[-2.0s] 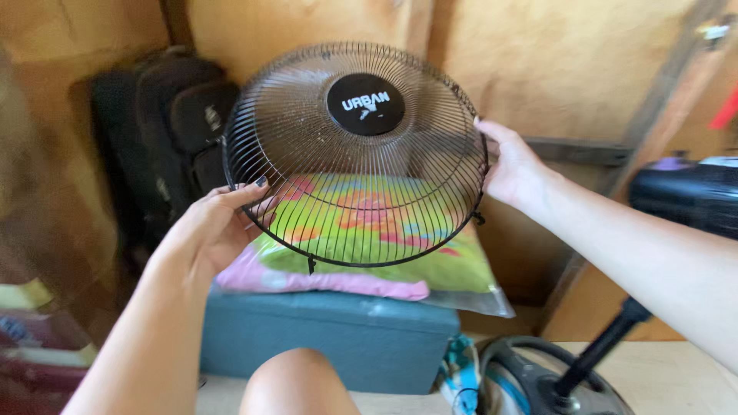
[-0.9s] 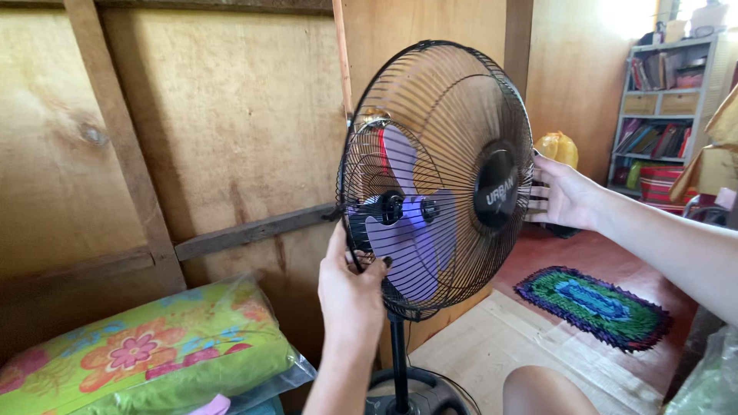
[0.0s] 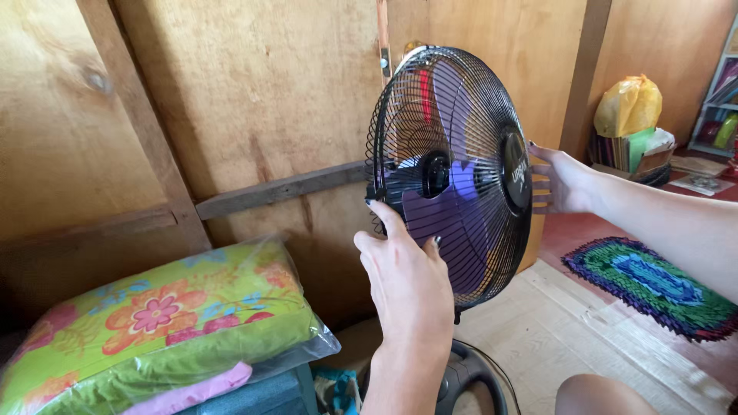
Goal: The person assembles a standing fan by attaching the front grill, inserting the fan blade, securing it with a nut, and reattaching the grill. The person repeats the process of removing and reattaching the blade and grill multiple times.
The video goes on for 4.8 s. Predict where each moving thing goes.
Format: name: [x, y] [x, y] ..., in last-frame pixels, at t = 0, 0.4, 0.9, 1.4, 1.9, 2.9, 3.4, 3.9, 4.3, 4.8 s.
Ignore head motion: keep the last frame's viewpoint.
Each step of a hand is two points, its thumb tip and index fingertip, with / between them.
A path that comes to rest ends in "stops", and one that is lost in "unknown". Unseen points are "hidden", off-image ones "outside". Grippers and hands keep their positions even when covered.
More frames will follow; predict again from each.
black wire front fan grill: [459, 179] [456, 184] [453, 182] [471, 206] [474, 221] [472, 200] [456, 176] [467, 175] [475, 101] outside
left hand: [431, 245]/[369, 200] [434, 252]/[365, 210] [443, 240]/[371, 211] [419, 238]/[385, 224] [373, 233]/[386, 235] [357, 266]/[364, 260] [442, 272]/[391, 246] [429, 248]/[429, 238] [379, 131]/[390, 112] outside
right hand: [528, 148]/[514, 174] [524, 155]/[509, 183] [550, 156]/[541, 189] [612, 140]/[568, 181] [614, 145]/[540, 192] [616, 137]/[570, 159] [539, 161]/[523, 195] [529, 153]/[505, 179] [568, 48]/[528, 90] [241, 58]/[243, 103]

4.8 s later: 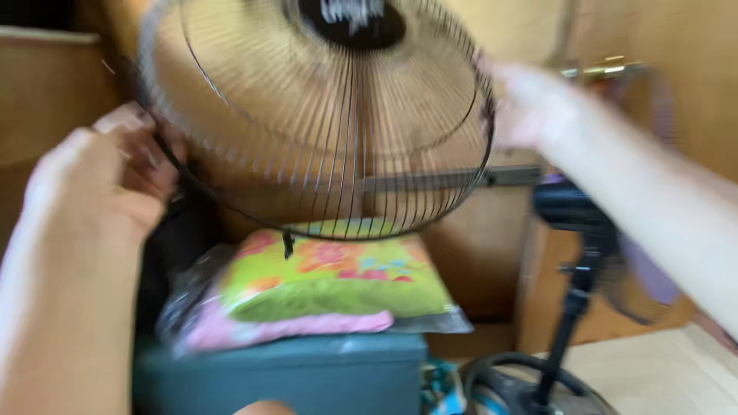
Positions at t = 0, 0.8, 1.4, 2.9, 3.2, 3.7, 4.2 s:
black wire front fan grill: [321, 98] [319, 261] [311, 266] [297, 261] stops
purple three-wing fan blade: [648, 236] [648, 236] [648, 236] [648, 236] [648, 236] [648, 236] [658, 190]
left hand: [154, 133]/[156, 124] [236, 267]/[232, 278] [269, 213]/[266, 222] [598, 207]/[562, 173] [597, 207]/[565, 175] [617, 186]/[581, 152] [637, 201]/[596, 144]
right hand: [478, 52]/[462, 89] [380, 235]/[386, 246] [390, 190]/[395, 208] outside/[725, 198] [686, 189]/[682, 196] [688, 206]/[681, 187] [681, 200]/[677, 189]

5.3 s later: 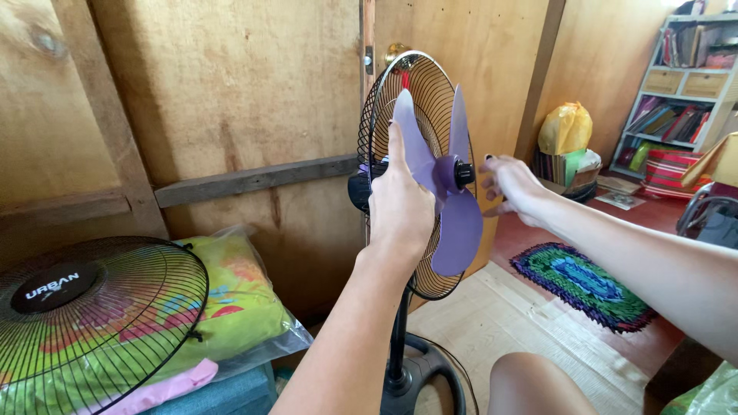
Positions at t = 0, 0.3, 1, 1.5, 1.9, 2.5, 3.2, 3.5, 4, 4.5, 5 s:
left hand: [413, 190]/[386, 125] [406, 184]/[386, 128] [400, 192]/[384, 141] [397, 198]/[378, 144] [392, 204]/[375, 150] [397, 203]/[380, 153] [295, 173]/[284, 142] [278, 163]/[264, 132] [298, 155]/[279, 126] [412, 198]/[377, 169] [397, 197]/[369, 131]
right hand: [484, 162]/[481, 173] [474, 170]/[470, 188] [468, 176]/[468, 172] [472, 176]/[470, 171] [471, 179]/[468, 174] [469, 185]/[475, 185] [468, 177]/[469, 162] [464, 172]/[464, 174] [463, 174]/[468, 169] stops

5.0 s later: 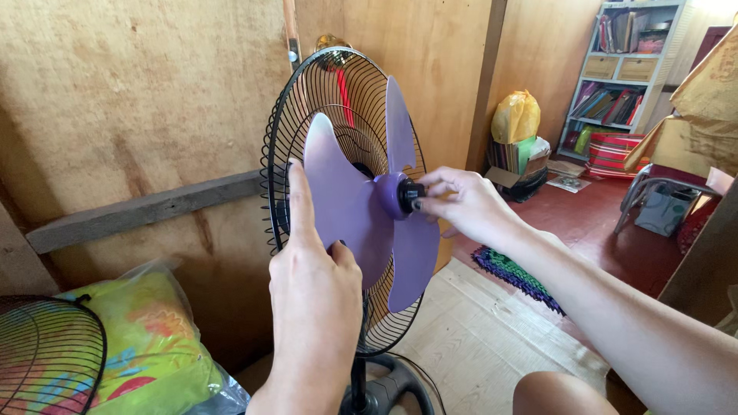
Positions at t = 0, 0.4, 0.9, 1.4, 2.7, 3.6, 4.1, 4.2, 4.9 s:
black round blade nut: [411, 196] [411, 193] [410, 193] [447, 169] hidden outside outside outside outside
left hand: [333, 248]/[287, 162] [336, 251]/[296, 164] [340, 252]/[293, 171] [349, 236]/[321, 181] outside outside outside outside [86, 241]/[90, 234]
right hand: [421, 202]/[419, 189] [414, 204]/[417, 198] [417, 188]/[420, 198] [452, 184]/[430, 168] [112, 378]/[109, 341] outside outside outside [175, 299]/[170, 283]

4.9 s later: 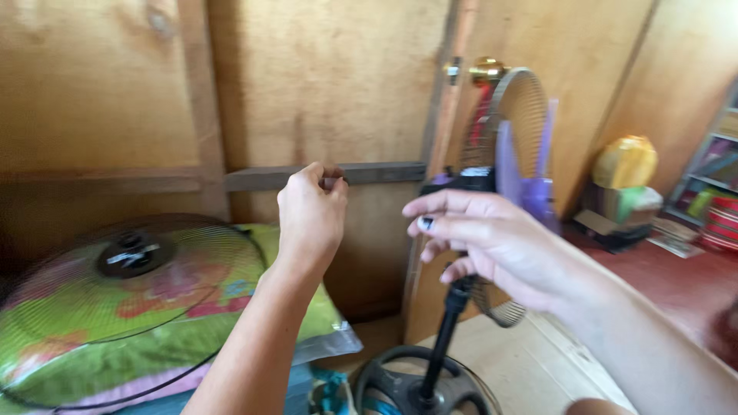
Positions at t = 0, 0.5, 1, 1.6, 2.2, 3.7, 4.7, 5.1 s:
purple three-wing fan blade: [534, 194] [534, 194] [534, 194] [533, 195] [542, 199] [670, 208] [597, 225] [571, 214]
left hand: [340, 182]/[337, 179] [429, 173]/[416, 169] [417, 171]/[393, 194] [441, 169]/[462, 185] [413, 176]/[437, 184] [404, 214]/[407, 220] [391, 173]/[406, 193] [348, 173]/[366, 176]
right hand: [433, 226]/[413, 219] [633, 218]/[601, 208] [642, 207]/[616, 201] [525, 186]/[522, 193] [544, 201]/[541, 192] [672, 197]/[649, 198] [618, 229]/[597, 230] [628, 254]/[592, 247]

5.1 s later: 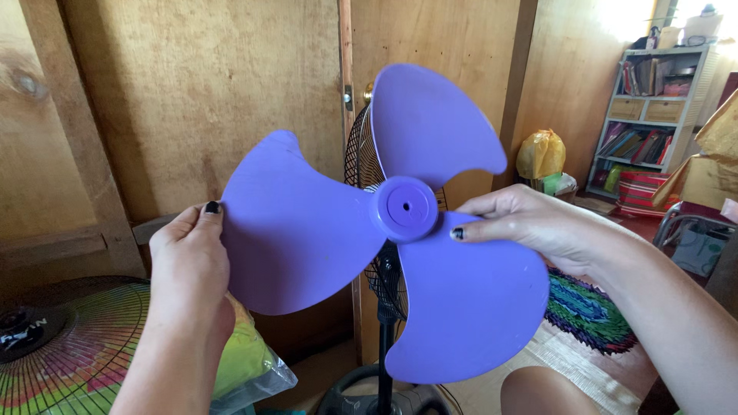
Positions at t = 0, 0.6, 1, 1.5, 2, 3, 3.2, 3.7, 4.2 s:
purple three-wing fan blade: [405, 209] [297, 234] [160, 274] [159, 260] [138, 267] [130, 274] [133, 261] [92, 289] [81, 294]
left hand: [213, 208]/[237, 207] [58, 250]/[86, 249] outside outside outside outside outside outside outside
right hand: [454, 232]/[439, 232] [361, 263]/[341, 264] [245, 278]/[232, 266] [251, 245]/[273, 175] [264, 193]/[232, 240] [288, 252]/[284, 250] [280, 251]/[274, 247] [205, 286]/[195, 284] [183, 291]/[180, 292]

